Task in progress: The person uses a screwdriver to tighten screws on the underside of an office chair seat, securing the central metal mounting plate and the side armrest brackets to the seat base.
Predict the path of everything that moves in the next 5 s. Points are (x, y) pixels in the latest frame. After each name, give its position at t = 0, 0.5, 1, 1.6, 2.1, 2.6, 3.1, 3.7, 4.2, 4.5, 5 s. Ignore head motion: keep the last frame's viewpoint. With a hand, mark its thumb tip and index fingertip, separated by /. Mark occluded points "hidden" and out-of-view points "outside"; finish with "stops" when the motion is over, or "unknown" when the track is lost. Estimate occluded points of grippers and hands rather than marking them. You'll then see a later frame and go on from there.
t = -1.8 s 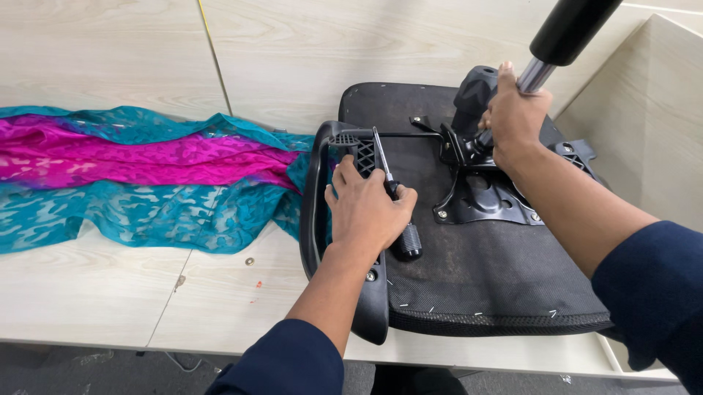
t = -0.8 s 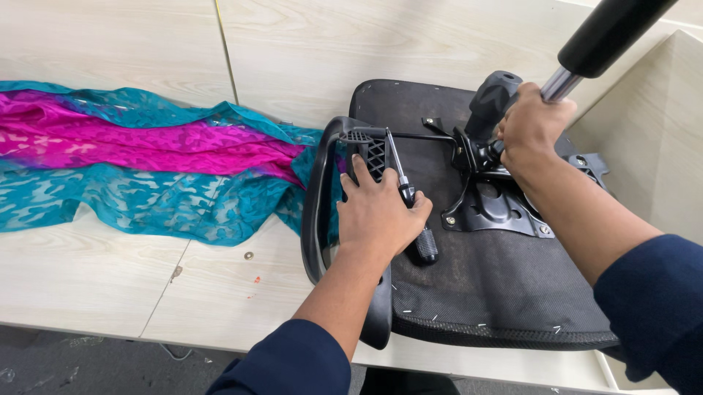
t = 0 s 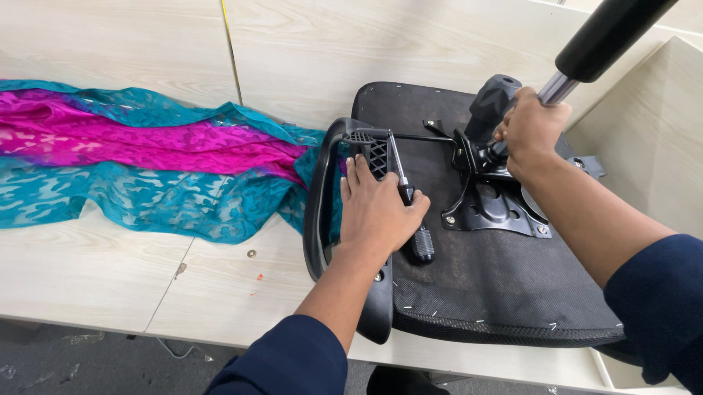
black-handled screwdriver: (406, 196) (400, 194) (419, 184) (451, 129) (461, 90) (470, 85) (479, 56) (465, 60) stops
black office chair: (489, 189) (486, 187) (495, 190) (485, 187) (466, 172) (492, 191) stops
left hand: (420, 193)/(392, 187) (410, 184)/(389, 201) (393, 157)/(388, 187) (386, 101)/(390, 152) (351, 101)/(347, 137) (366, 118)/(342, 136) (408, 129)/(408, 117) (421, 137)/(433, 124) stops
right hand: (520, 92)/(520, 105) (511, 136)/(551, 121) (460, 230)/(470, 183) (462, 122)/(493, 68) (490, 36)/(514, 13) (478, 58)/(506, 14) (488, 42)/outside (462, 53)/(487, 4) (463, 49)/(487, 4) (464, 52)/(486, 7) (467, 45)/outside

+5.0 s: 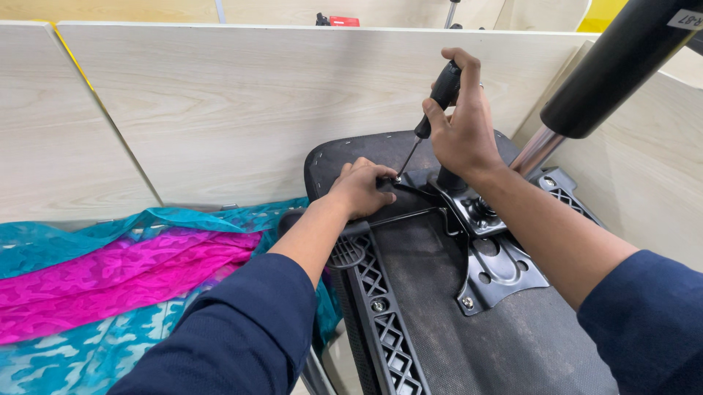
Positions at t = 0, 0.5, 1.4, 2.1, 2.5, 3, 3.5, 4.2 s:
black-handled screwdriver: (428, 118) (411, 117) (409, 116) (414, 116) (405, 120) (410, 121) (411, 126) (420, 132)
right hand: (427, 100)/(446, 51) (415, 95)/(410, 57) (418, 87)/(406, 63) (408, 73)/(399, 37) (391, 79)/(379, 46) (404, 86)/(397, 67) (413, 112)/(416, 101) (421, 128)/(436, 122)

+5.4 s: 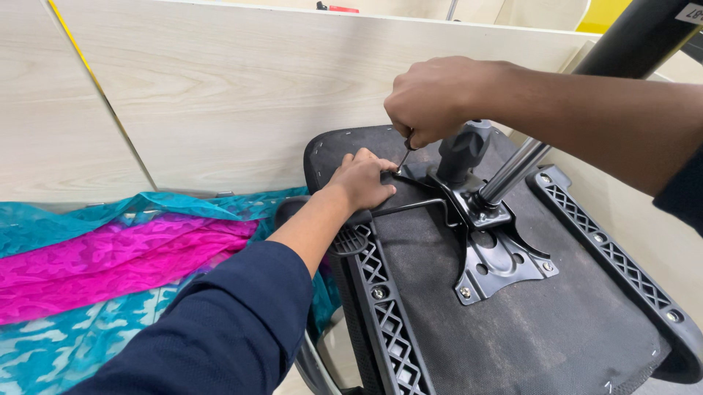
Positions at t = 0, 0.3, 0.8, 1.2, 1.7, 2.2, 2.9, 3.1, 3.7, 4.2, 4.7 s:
black-handled screwdriver: (416, 134) (424, 128) (429, 131) (428, 129) (423, 125) (422, 124) (414, 126) (421, 119) (406, 112) (413, 110) (406, 112)
left hand: (392, 192)/(396, 167) (392, 193)/(397, 168) (392, 193)/(397, 168) (392, 195)/(397, 170) (392, 193)/(396, 168) (392, 192)/(396, 167) (410, 169)/(395, 159) (410, 170)/(396, 165) (404, 166)/(390, 159) stops
right hand: (424, 142)/(426, 140) (431, 141)/(431, 130) (436, 145)/(439, 131) (431, 145)/(434, 132) (435, 136)/(425, 125) (432, 133)/(434, 128) (425, 139)/(419, 128) (427, 132)/(425, 87) (416, 115)/(414, 102) (434, 103)/(414, 88) (415, 115)/(407, 103)

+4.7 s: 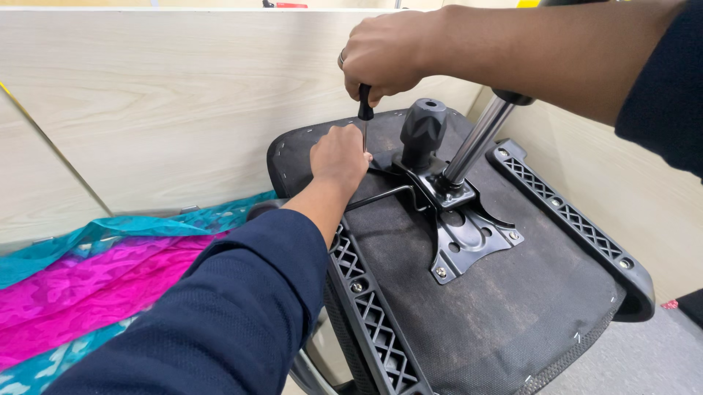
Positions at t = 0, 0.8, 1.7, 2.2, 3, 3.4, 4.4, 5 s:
black-handled screwdriver: (366, 104) (376, 104) (371, 100) (386, 104) (374, 104) (374, 107) (377, 111) (373, 105)
right hand: (374, 107)/(366, 95) (383, 102)/(388, 93) (368, 100)/(380, 82) (378, 91)/(416, 80) (368, 79)/(379, 65) (365, 73)/(386, 59) (370, 86)/(381, 76) (357, 66)/(384, 60)

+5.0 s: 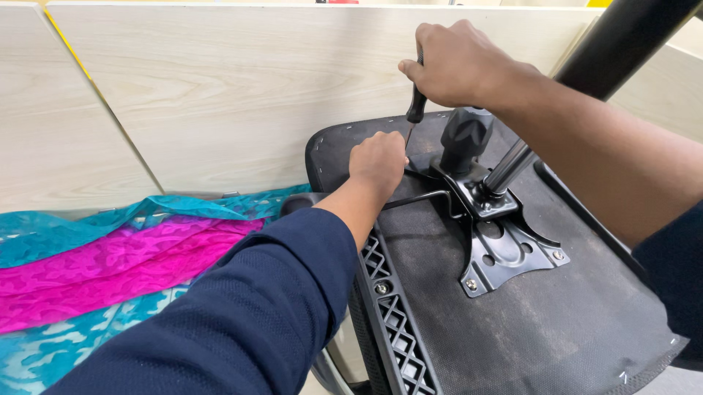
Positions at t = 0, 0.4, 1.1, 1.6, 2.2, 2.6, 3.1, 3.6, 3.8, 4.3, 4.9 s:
black-handled screwdriver: (417, 105) (430, 114) (425, 107) (426, 107) (431, 108) (423, 104) (422, 99) (428, 102) stops
right hand: (404, 65)/(432, 60) (426, 88)/(449, 72) (434, 88)/(437, 65) (430, 85)/(441, 76) (430, 70)/(461, 80) (423, 73)/(428, 68) (417, 59)/(435, 62) (422, 67)/(435, 60) (426, 68)/(417, 65) (424, 86)/(433, 78) (423, 82)/(437, 78)

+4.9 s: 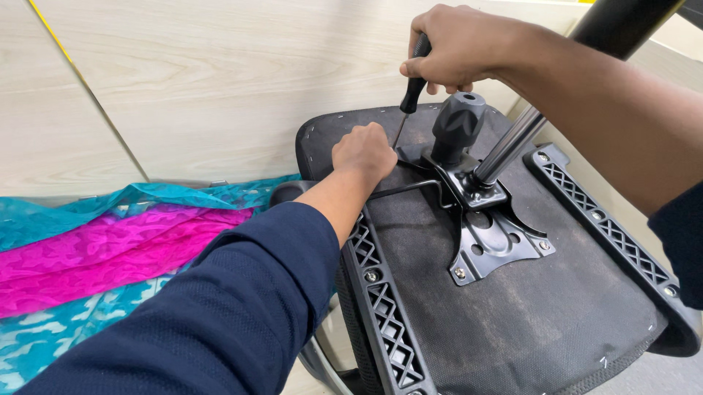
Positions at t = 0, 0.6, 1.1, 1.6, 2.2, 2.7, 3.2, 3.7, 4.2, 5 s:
black-handled screwdriver: (413, 94) (400, 91) (403, 98) (404, 103) (424, 106) (440, 126) (471, 180) (519, 183) (617, 179) (587, 106)
black office chair: (479, 214) (479, 214) (479, 214) (479, 214) (479, 214) (479, 214) (483, 214) (486, 211) (504, 204) (495, 215)
left hand: (381, 149)/(378, 148) (385, 150)/(385, 144) (387, 151)/(381, 146) (390, 152)/(380, 144) (385, 150)/(384, 147) (400, 165)/(388, 155) (411, 165)/(390, 187) (407, 188)/(381, 191) (450, 193)/(418, 173) (509, 166)/(469, 134)
right hand: (409, 69)/(423, 65) (400, 69)/(413, 51) (409, 109)/(414, 91) (406, 107)/(416, 94) (419, 100)/(447, 102) (426, 133)/(449, 125) (476, 181)/(480, 179) (543, 185)/(536, 181) (653, 175)/(637, 172) (602, 96)/(600, 100)

